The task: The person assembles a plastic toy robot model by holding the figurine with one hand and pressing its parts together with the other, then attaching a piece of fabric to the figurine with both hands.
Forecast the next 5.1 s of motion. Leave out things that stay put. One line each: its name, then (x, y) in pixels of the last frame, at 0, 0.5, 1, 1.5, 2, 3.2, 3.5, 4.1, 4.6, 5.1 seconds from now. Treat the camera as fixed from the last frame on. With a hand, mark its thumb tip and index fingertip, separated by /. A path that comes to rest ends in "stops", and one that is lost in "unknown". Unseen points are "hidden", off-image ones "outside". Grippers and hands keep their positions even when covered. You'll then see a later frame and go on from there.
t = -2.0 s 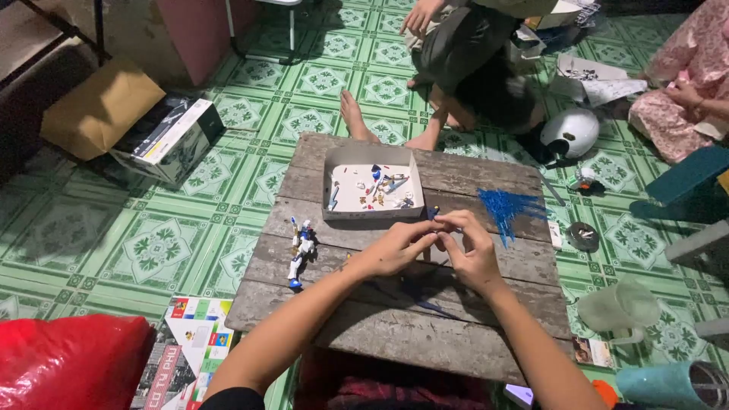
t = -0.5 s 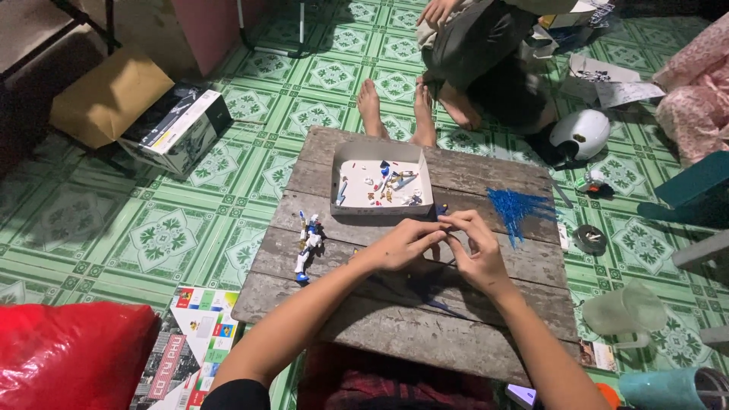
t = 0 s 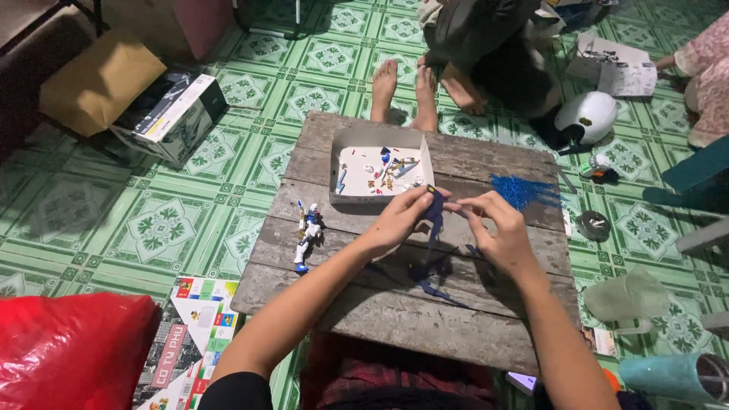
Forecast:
dark blue plastic wing assembly: (434, 213) (409, 203) (394, 202) (422, 214) (436, 218) (440, 213) stops
small dark blue plastic blade piece: (473, 251) (471, 256) (470, 260) (467, 249) (461, 231) (463, 217) stops
left hand: (426, 194)/(443, 193) (408, 184)/(415, 171) (396, 179)/(411, 162) (420, 206)/(430, 183) (436, 216)/(438, 204) (445, 218)/(442, 203) (442, 218)/(438, 206) (443, 216)/(438, 203) (444, 221)/(441, 209) (443, 217)/(440, 202)
right hand: (464, 211)/(458, 200) (455, 256)/(450, 246) (477, 261)/(482, 259) (468, 256)/(471, 252) (461, 231)/(461, 228) (465, 219)/(460, 216) (465, 220)/(461, 218) (460, 221)/(461, 220) (461, 222)/(458, 222) (462, 216)/(458, 214)

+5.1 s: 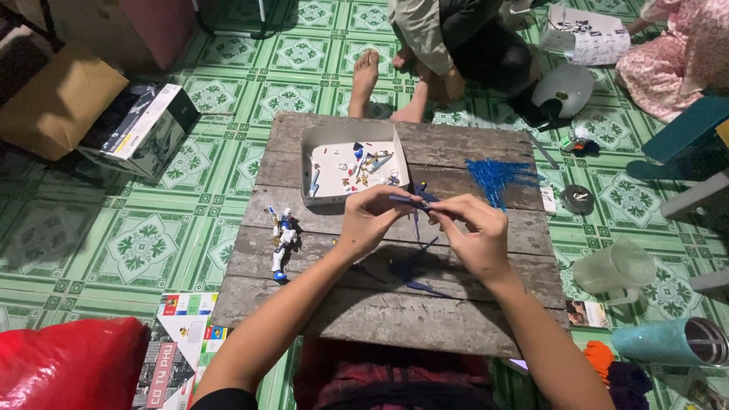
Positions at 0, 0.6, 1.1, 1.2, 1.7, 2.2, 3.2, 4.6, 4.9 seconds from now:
left hand: (417, 210)/(412, 195) (426, 226)/(427, 204) (421, 211)/(417, 196) (418, 211)/(414, 195) (418, 210)/(415, 194) (418, 209)/(415, 192) (417, 206)/(413, 188) (416, 206)/(413, 192) (416, 210)/(414, 196)

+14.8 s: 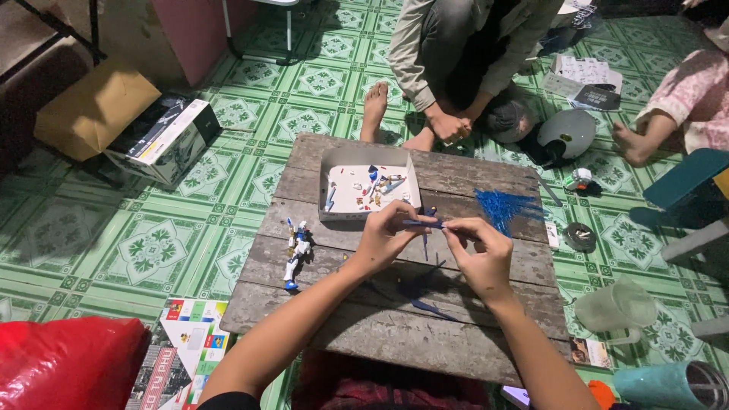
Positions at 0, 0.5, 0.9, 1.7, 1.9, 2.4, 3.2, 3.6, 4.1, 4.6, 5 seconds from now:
left hand: (430, 229)/(418, 221) (433, 231)/(422, 223) (431, 231)/(422, 224) (431, 226)/(423, 218) (432, 231)/(426, 213) (431, 233)/(431, 216) (421, 220)/(427, 211) (432, 227)/(437, 218) (425, 224)/(428, 214) stops
right hand: (446, 227)/(448, 229) (442, 230)/(441, 232) (446, 236)/(443, 233) (449, 233)/(446, 228) (449, 229)/(445, 229) (446, 236)/(447, 230) (443, 229)/(446, 240) (443, 228)/(450, 246) (446, 229)/(450, 239) (442, 231)/(447, 242) (676, 248)/(684, 251)

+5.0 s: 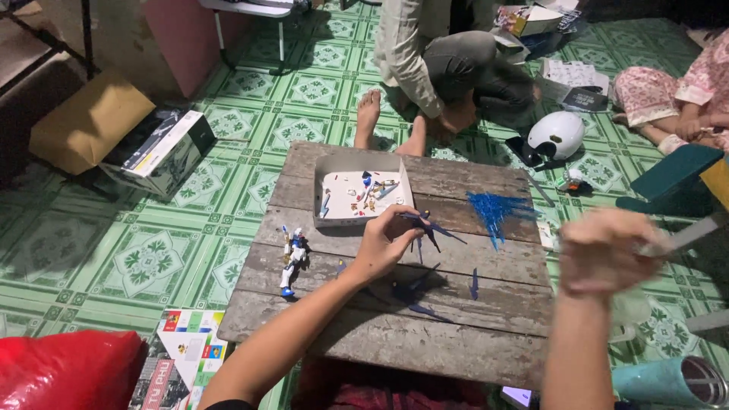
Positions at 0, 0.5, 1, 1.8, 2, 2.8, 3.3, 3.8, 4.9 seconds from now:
left hand: (417, 234)/(419, 215) (417, 234)/(417, 216) (420, 228)/(417, 204) (419, 227)/(413, 220) (420, 226)/(413, 218) (408, 217)/(422, 218) (412, 224)/(427, 226) (420, 235)/(423, 219) (422, 236)/(415, 222)
right hand: (662, 246)/(669, 249) (728, 272)/(657, 273) (581, 207)/(573, 196) (441, 226)/(434, 227) (443, 226)/(433, 226) (434, 227)/(428, 225) (431, 228)/(425, 225) (440, 226)/(436, 225) (435, 231)/(431, 231)

